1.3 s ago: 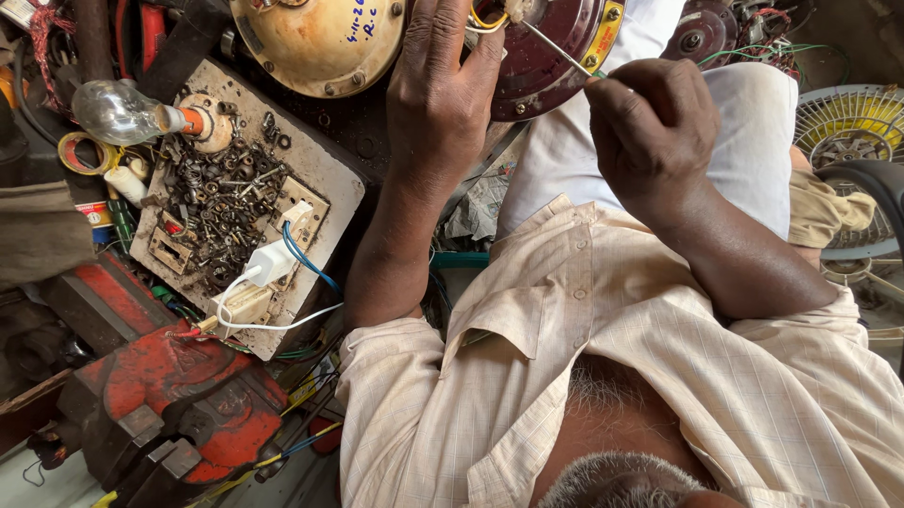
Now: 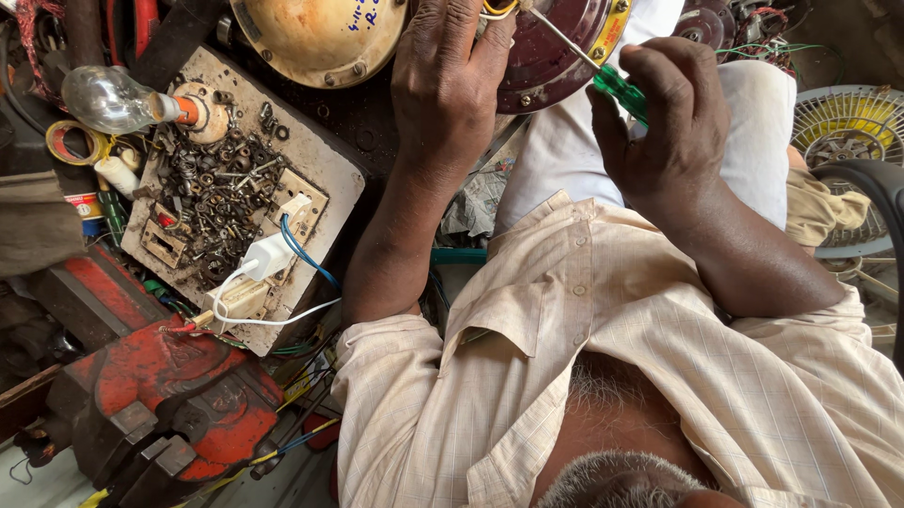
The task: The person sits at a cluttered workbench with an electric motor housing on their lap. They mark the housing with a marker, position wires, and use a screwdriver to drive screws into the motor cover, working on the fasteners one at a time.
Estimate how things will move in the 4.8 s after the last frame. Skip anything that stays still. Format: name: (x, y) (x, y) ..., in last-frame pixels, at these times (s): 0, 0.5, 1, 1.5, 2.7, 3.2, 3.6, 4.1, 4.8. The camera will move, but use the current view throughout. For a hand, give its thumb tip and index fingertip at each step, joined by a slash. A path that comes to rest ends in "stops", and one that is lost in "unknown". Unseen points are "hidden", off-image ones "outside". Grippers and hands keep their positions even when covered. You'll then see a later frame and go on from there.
green-handled screwdriver: (593, 68) (593, 66) (602, 52) (609, 27) (606, 33) stops
left hand: (506, 27)/outside (509, 21)/outside (519, 17)/outside outside outside (530, 0)/outside outside (535, 3)/outside (533, 5)/outside
right hand: (596, 89)/(636, 58) (601, 85)/(609, 75) (608, 72)/(625, 52) (613, 48)/(637, 31) (611, 56)/(639, 33) (618, 56)/(645, 32) (619, 55)/(645, 28) (618, 56)/(645, 32) (612, 63)/(643, 38)

